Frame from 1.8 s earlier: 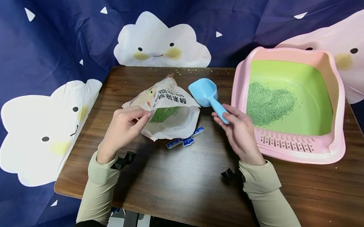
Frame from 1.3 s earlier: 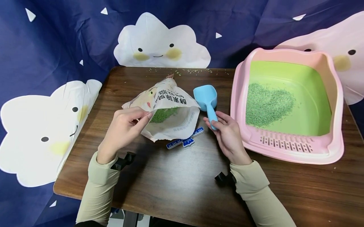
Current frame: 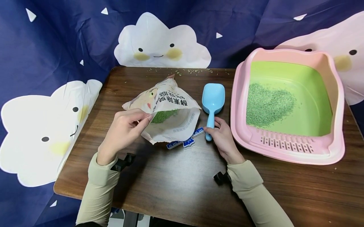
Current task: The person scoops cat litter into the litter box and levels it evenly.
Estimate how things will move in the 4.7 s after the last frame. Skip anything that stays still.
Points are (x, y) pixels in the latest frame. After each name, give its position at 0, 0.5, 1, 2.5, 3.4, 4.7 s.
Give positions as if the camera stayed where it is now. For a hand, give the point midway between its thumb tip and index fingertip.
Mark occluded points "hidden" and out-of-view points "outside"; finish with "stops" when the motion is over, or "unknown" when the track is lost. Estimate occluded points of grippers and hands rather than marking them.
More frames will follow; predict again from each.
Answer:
printed bag of cat litter: (166, 110) (166, 110) (166, 111) (160, 116) (162, 115) (156, 111)
left hand: (154, 122) (154, 122) (154, 123) (130, 123) (142, 127) (124, 122)
right hand: (214, 122) (215, 120) (210, 112) (195, 106) (195, 103) (198, 97)

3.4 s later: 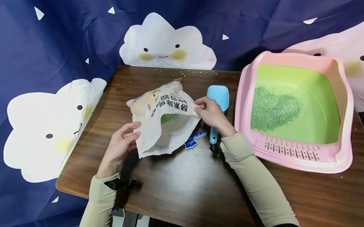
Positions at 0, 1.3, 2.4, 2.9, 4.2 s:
printed bag of cat litter: (165, 116) (160, 112) (160, 105) (159, 105) (163, 107)
left hand: (145, 128) (127, 122) (127, 128) (134, 123) (137, 127)

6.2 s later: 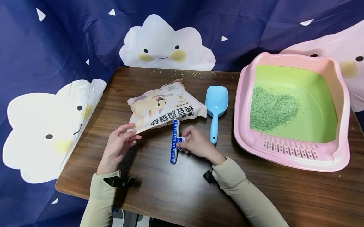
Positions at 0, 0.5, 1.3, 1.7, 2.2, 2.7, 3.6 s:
dark blue bag clip: (176, 141) (163, 151) (157, 144) (161, 135) (166, 126) (170, 122) (176, 115)
left hand: (140, 128) (142, 131) (146, 134) stops
right hand: (184, 141) (174, 150) (169, 144) (172, 136) (177, 128) (181, 123) (185, 118)

